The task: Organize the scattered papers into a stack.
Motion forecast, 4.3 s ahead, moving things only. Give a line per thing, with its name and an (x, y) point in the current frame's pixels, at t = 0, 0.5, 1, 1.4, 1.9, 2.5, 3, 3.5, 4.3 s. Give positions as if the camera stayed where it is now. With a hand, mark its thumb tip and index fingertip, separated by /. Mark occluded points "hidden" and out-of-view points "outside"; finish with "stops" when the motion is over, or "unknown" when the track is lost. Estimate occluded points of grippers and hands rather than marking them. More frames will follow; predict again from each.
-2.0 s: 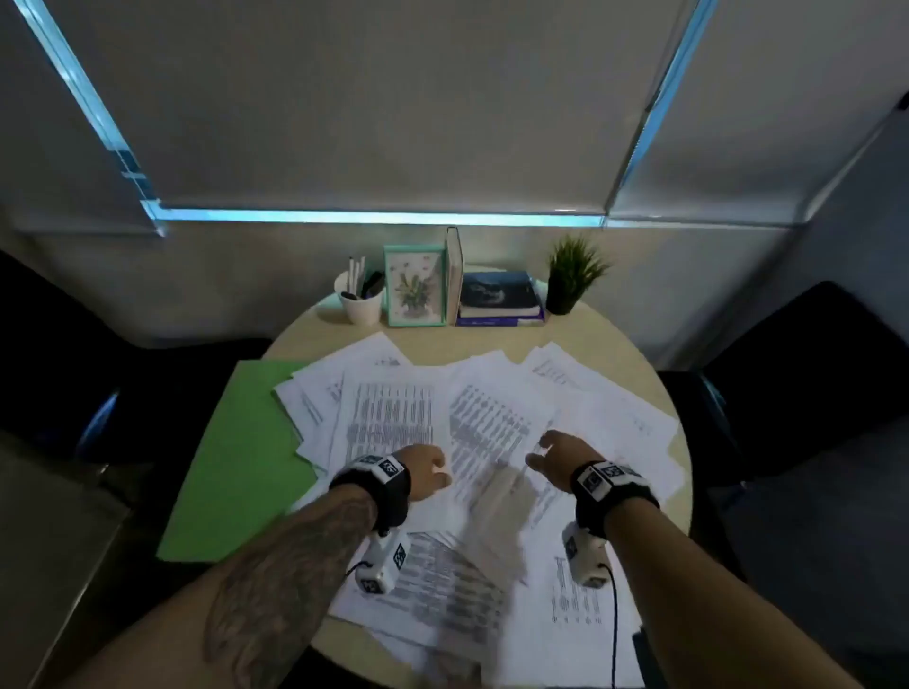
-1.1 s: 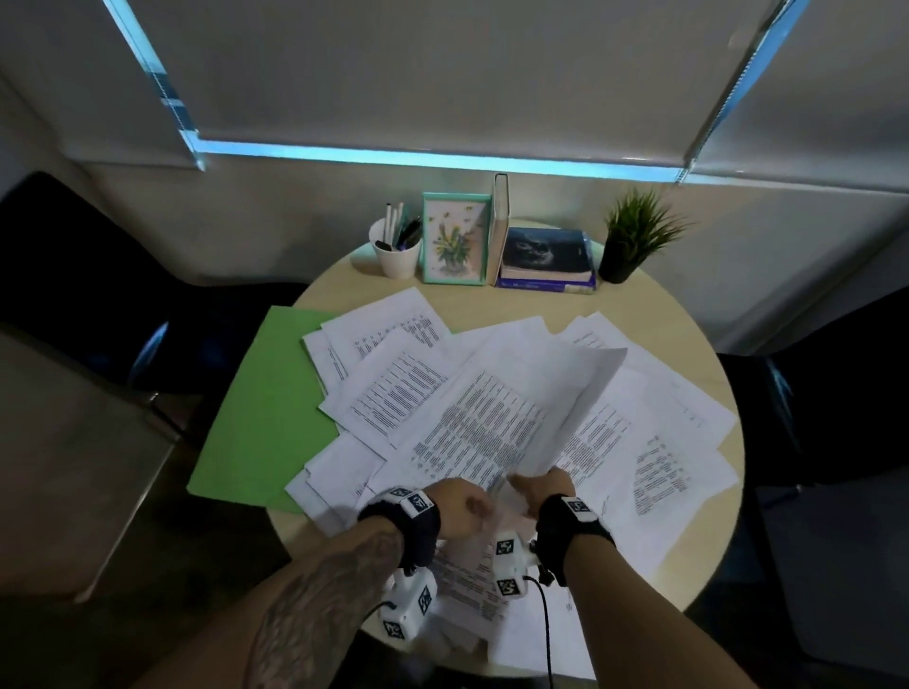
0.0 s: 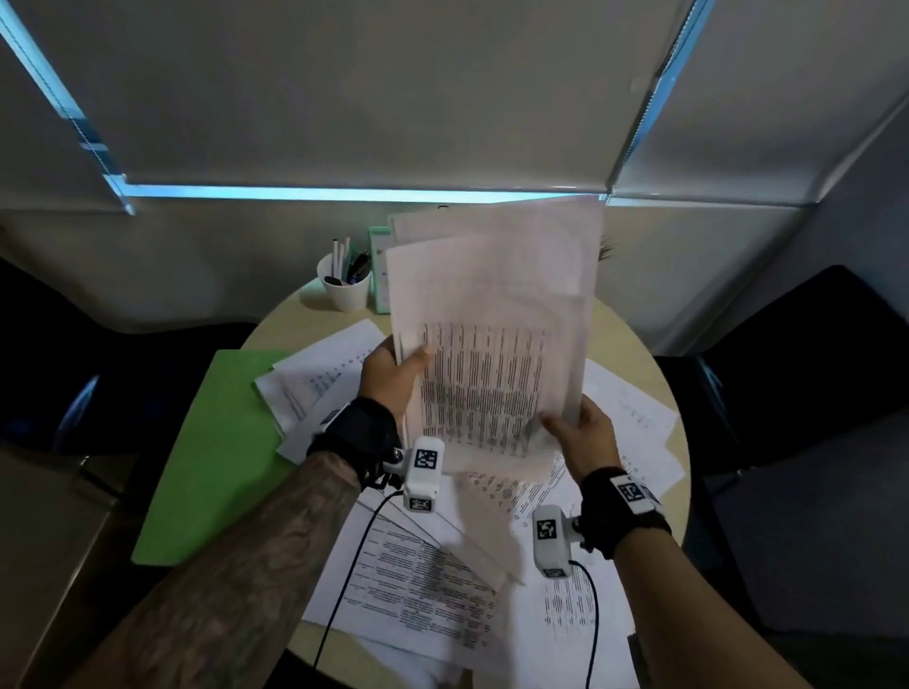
bunch of printed sheets: (490, 348) (512, 400) (574, 394) (597, 372) (549, 386) (549, 386) (549, 386) (532, 378) (602, 382)
bunch of printed sheets: (358, 424) (358, 424) (358, 424) (358, 424) (367, 446) (353, 434) (347, 428) stops
left hand: (431, 346)/(428, 333) (456, 381)/(460, 376) (462, 425)/(448, 415) (435, 485)/(422, 466) (433, 496)/(416, 464) (441, 499)/(429, 456) (441, 499)/(424, 456) (439, 507)/(424, 464) (441, 493)/(423, 456)
right hand: (543, 412)/(550, 398) (551, 426)/(551, 413) (620, 440)/(619, 439) (643, 402)/(652, 402) (577, 506)/(597, 488) (519, 476)/(526, 494) (568, 473)/(574, 474) (540, 457)/(556, 454) (632, 421)/(653, 412)

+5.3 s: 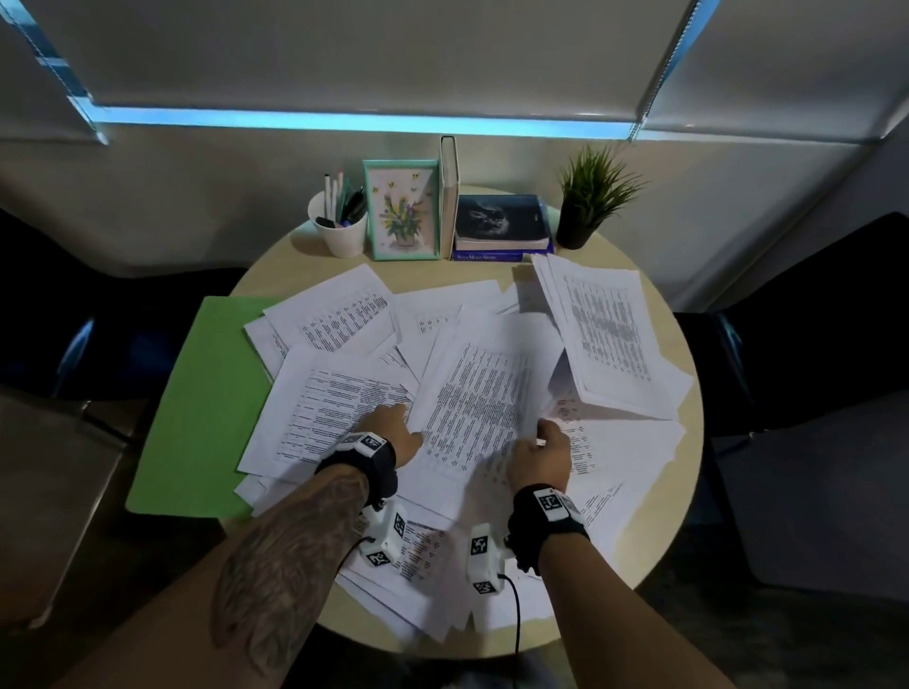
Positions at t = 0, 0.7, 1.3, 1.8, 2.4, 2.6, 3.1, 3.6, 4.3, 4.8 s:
bunch of printed sheets: (480, 405) (481, 374) (613, 329) (605, 342) (605, 342) (605, 342) (605, 342) (605, 342) hidden hidden
bunch of printed sheets: hidden hidden (488, 359) (488, 359) (472, 375) (472, 378) (459, 389) (445, 369) (593, 336) (592, 328)
bunch of printed sheets: (330, 416) (320, 422) (320, 422) (320, 422) (320, 422) (320, 422) (320, 422) (320, 422) (359, 430) (367, 447)
left hand: (422, 432)/(402, 409) (429, 374)/(426, 367) (443, 424)/(429, 402) (433, 437)/(438, 414) (417, 451)/(421, 436) (411, 450)/(403, 411) (391, 430)/(387, 426) (393, 383)/(389, 382) (442, 401)/(430, 377) (405, 449)/(377, 403)
right hand: (528, 439)/(527, 424) (542, 428)/(539, 424) (676, 381)/(679, 379) (528, 436)/(544, 424) (501, 420)/(517, 423) (498, 438)/(510, 435) (482, 436)/(493, 429) (498, 411)/(507, 409) (657, 406)/(651, 405) (563, 423)/(570, 418)

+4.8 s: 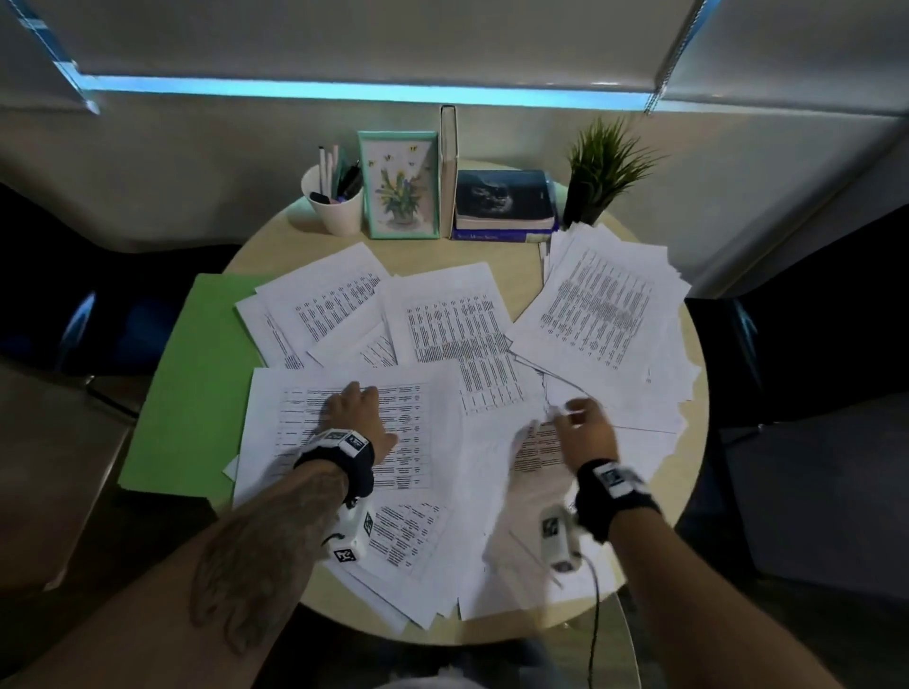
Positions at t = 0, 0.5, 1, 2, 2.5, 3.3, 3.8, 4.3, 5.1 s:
bunch of printed sheets: (352, 433) (389, 430) (397, 417) (430, 411) (437, 405) (466, 302) (458, 302) (574, 314) (603, 326)
bunch of printed sheets: hidden hidden hidden hidden hidden hidden hidden (466, 411) (452, 396)
left hand: (396, 434)/(370, 387) (398, 436)/(388, 396) (375, 432)/(357, 397) (404, 432)/(396, 404) (379, 415)/(358, 381) (389, 309)/(389, 281) (404, 294)/(400, 271) (423, 388)/(411, 350) (413, 419)/(380, 373)
right hand: (559, 413)/(567, 408) (469, 438)/(501, 436) (494, 417)/(497, 424) (474, 427)/(486, 425) (487, 434)/(488, 421) (509, 370)/(522, 349) (509, 352)/(518, 332) (609, 381)/(608, 376) (509, 420)/(517, 403)

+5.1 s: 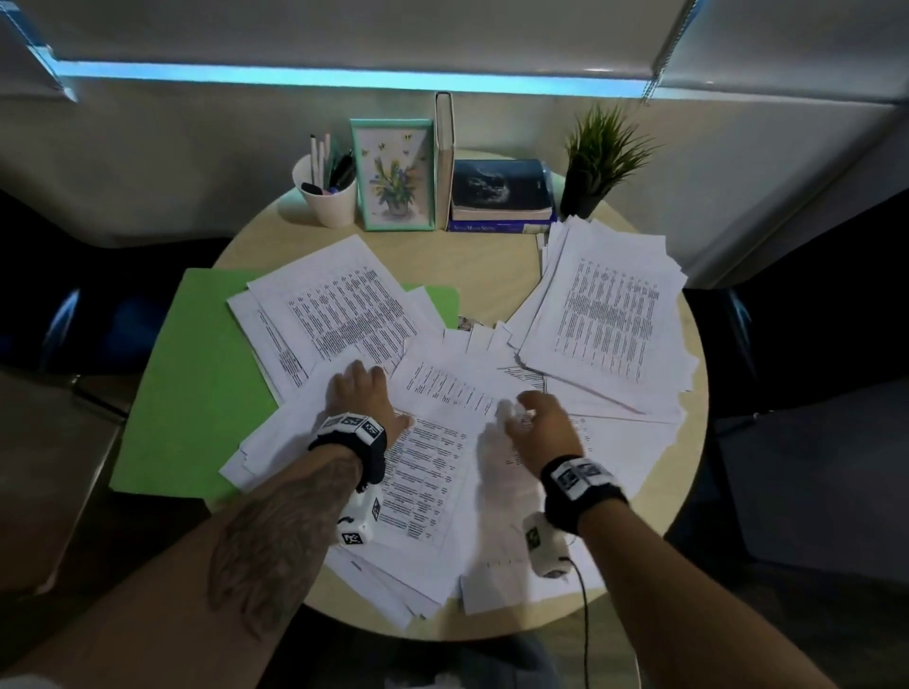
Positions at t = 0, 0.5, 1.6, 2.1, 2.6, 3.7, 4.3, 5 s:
bunch of printed sheets: (452, 391) (458, 385) (421, 369) (406, 419) (417, 416) (417, 386) (417, 379) (428, 318)
left hand: (413, 414)/(378, 368) (351, 406)/(324, 372) (350, 409)/(336, 398) (313, 407)/(310, 392) (335, 380)/(333, 364) (337, 332)/(347, 341) (363, 313)/(380, 329) (305, 273)/(276, 279)
right hand: (510, 413)/(518, 397) (509, 438)/(518, 434) (497, 421)/(497, 421) (504, 436)/(496, 422) (505, 429)/(504, 423) (456, 410)/(464, 394) (460, 399)/(466, 381) (473, 337)/(479, 327)

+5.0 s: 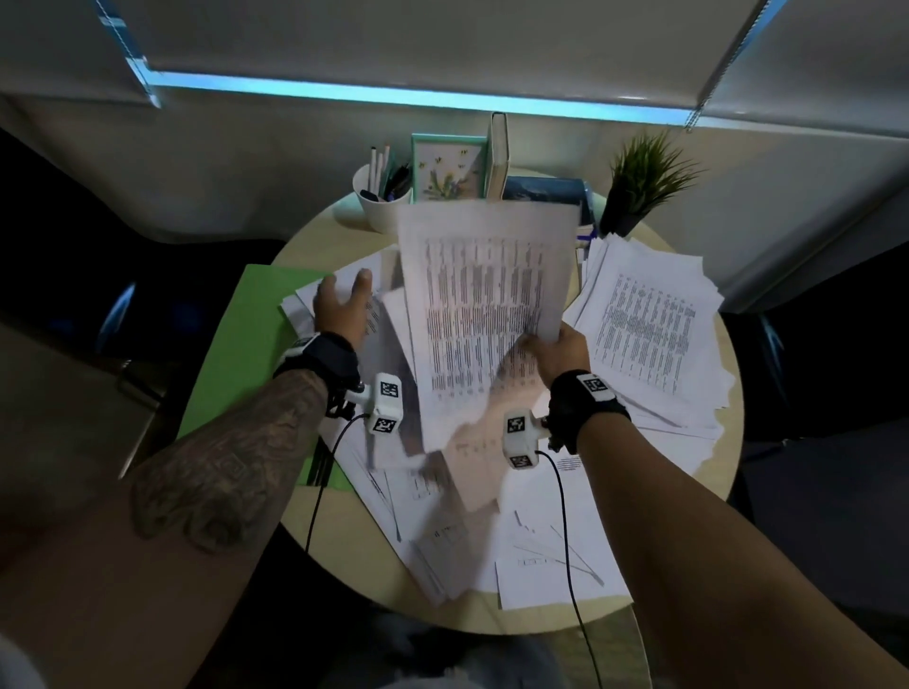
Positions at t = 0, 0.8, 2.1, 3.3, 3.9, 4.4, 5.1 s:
bunch of printed sheets: (480, 320) (472, 274) (646, 315) (621, 329) (631, 329) (648, 320) (671, 314)
bunch of printed sheets: hidden hidden (544, 426) (474, 417) (491, 431) (530, 443) (530, 443)
left hand: (373, 270)/(341, 276) (409, 307)/(408, 298) (472, 407)/(465, 386) (438, 437)/(427, 394) (458, 428)/(446, 383) (470, 418)/(435, 380) (467, 419)/(455, 368)
right hand: (522, 340)/(528, 331) (514, 326)/(515, 302) (696, 381)/(694, 375) (553, 474)/(566, 462) (520, 375)/(530, 338) (545, 375)/(543, 357) (601, 380)/(581, 356)

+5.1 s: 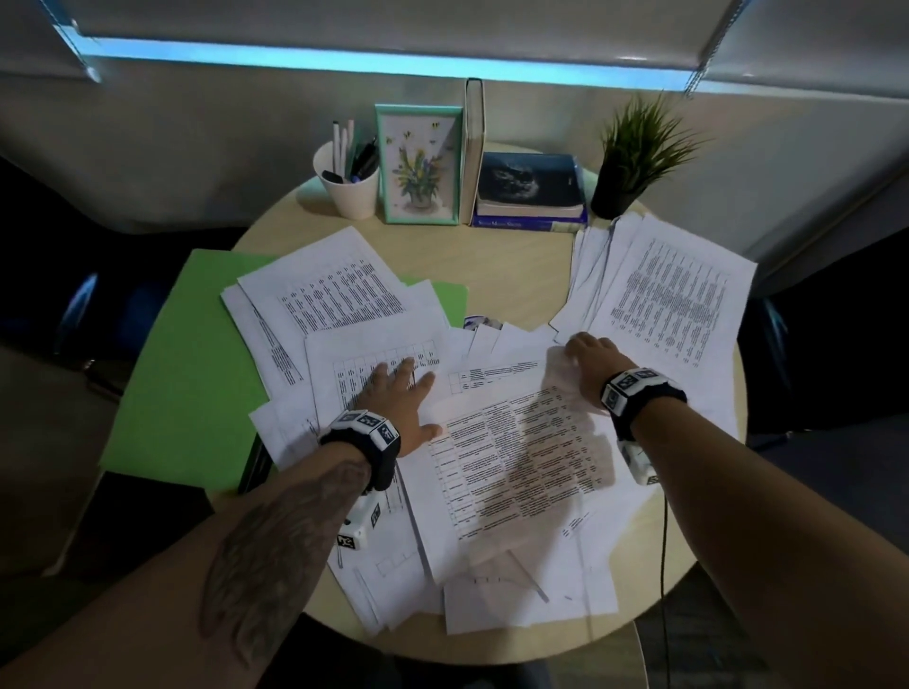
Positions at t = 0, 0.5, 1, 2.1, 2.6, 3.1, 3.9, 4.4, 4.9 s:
bunch of printed sheets: (668, 305) (672, 326) stops
bunch of printed sheets: (511, 462) (435, 528) (436, 514) (449, 502) (457, 506) (454, 510) (408, 488) (405, 386) hidden
left hand: (441, 426)/(429, 369) (445, 434)/(426, 371) (455, 443)/(434, 375) (449, 436)/(408, 375) (453, 435)/(408, 377) (448, 442)/(409, 396) (377, 407)/(379, 395) (350, 365)/(352, 348) unknown
right hand: (590, 379)/(568, 352) (469, 452)/(466, 421) (528, 452)/(550, 436) (599, 454)/(643, 453) (599, 468)/(631, 462) (543, 462)/(597, 461) (502, 454)/(546, 459) (486, 392)/(502, 393) unknown

